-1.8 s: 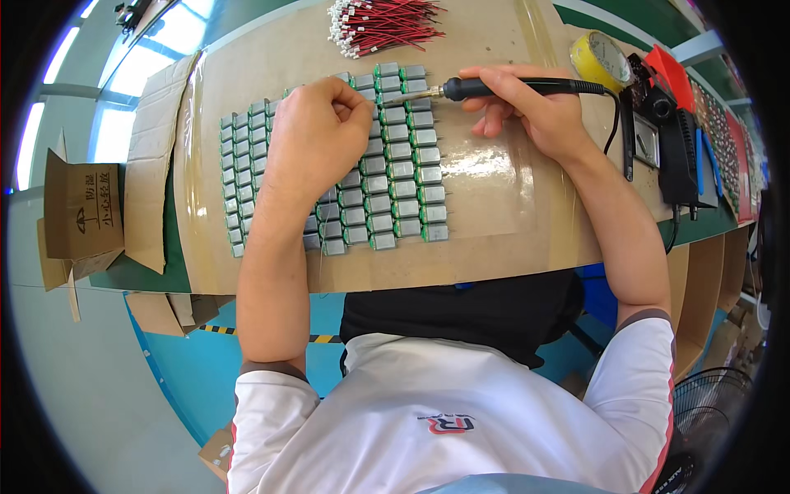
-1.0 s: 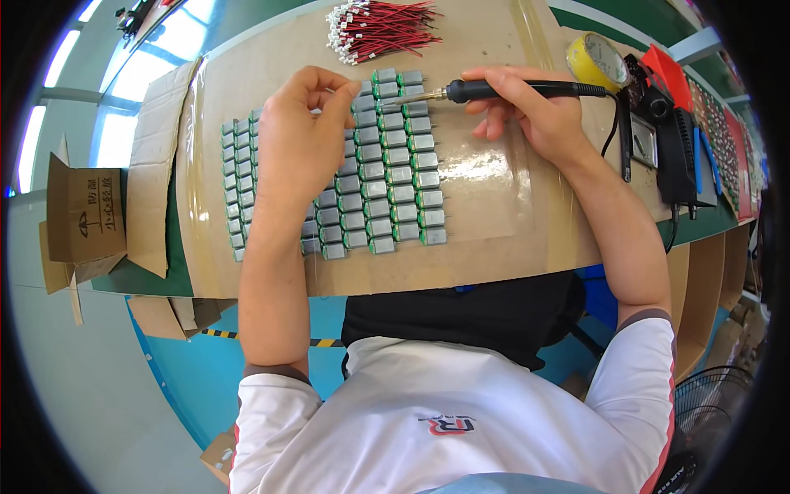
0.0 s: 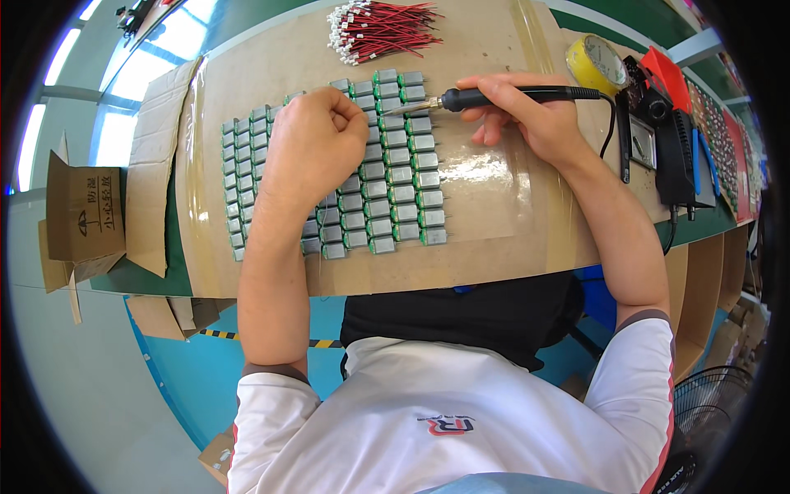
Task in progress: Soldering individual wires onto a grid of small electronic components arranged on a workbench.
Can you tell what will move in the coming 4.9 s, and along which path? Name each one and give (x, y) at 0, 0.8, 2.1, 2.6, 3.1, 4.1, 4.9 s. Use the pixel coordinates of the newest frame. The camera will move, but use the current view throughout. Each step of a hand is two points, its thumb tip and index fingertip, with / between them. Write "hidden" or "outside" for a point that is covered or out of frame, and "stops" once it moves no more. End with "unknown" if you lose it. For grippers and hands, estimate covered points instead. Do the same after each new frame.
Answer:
black soldering iron: (475, 98) (474, 98) (479, 109) stops
right hand: (489, 86)/(463, 86) (488, 86)/(463, 86) (496, 97)/(467, 99) stops

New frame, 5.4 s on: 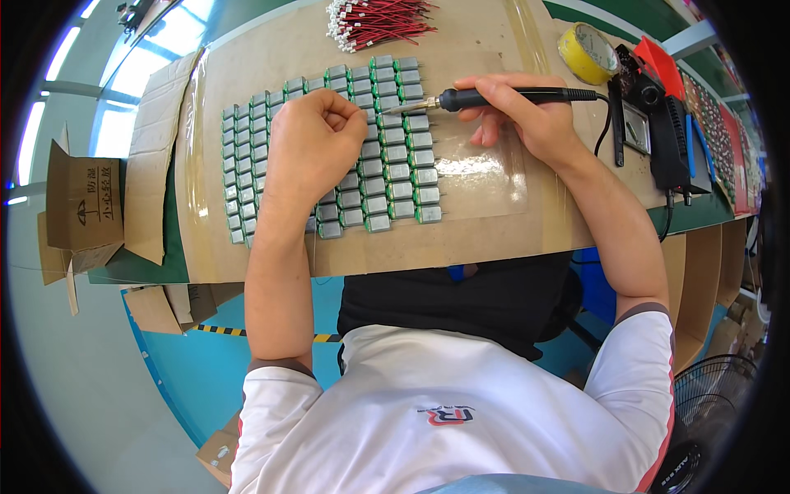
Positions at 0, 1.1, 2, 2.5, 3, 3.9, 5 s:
black soldering iron: hidden (473, 94) (474, 107) stops
left hand: (358, 117)/(351, 118) (360, 108)/(353, 110) (353, 129)/(347, 134) (356, 129)/(350, 132) (358, 128)/(351, 131) (362, 130)/(357, 131) (353, 138)/(349, 139)

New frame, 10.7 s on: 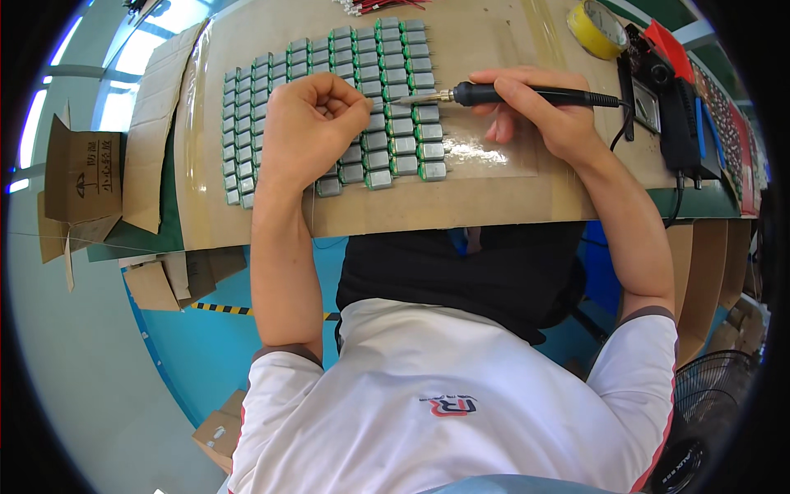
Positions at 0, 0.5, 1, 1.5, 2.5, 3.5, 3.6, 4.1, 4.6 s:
black soldering iron: (486, 94) (486, 92) (485, 92) (484, 93) hidden (483, 100) (482, 100) (480, 100) (508, 94)
thin solder wire: (368, 103) (371, 103) (372, 104) (374, 103) (376, 113) (377, 114) (376, 114) (373, 116) (346, 72)
left hand: (362, 107)/(359, 109) (365, 107)/(360, 108) (366, 106)/(361, 109) (367, 106)/(361, 107) (365, 116)/(363, 117) (367, 116)/(364, 117) (367, 116)/(363, 118) (365, 116)/(357, 116) (351, 75)/(332, 90)

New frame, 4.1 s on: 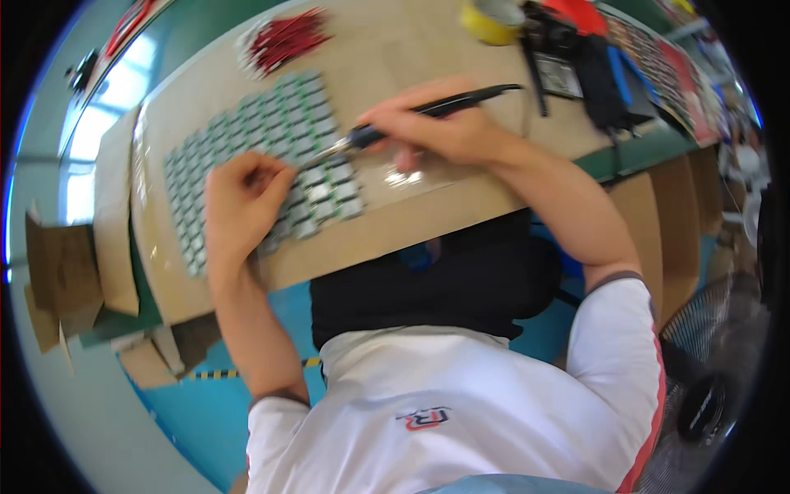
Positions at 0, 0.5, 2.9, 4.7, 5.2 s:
black soldering iron: (377, 131) (399, 117) (386, 143) (389, 148) (388, 150)
thin solder wire: (293, 172) (252, 143) hidden hidden (299, 183)
left hand: (285, 174)/(278, 176) (256, 145)/(246, 161) unknown
right hand: (386, 121)/(366, 126) (408, 106)/(382, 107) (398, 130)/(375, 130) (399, 135)/(377, 140) (400, 136)/(377, 141)

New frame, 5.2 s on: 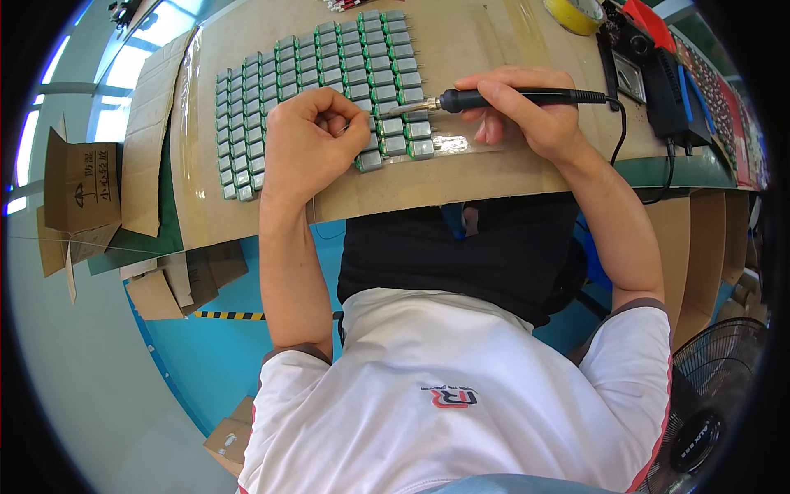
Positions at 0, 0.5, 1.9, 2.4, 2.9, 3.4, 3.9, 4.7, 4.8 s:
right hand: (487, 87)/(461, 88) (486, 87)/(462, 88) (491, 94)/(465, 91) (488, 96)/(464, 94) (491, 94)/(463, 91) (491, 94)/(463, 93) (499, 95)/(469, 92) (492, 102)/(467, 101) (491, 102)/(466, 101)

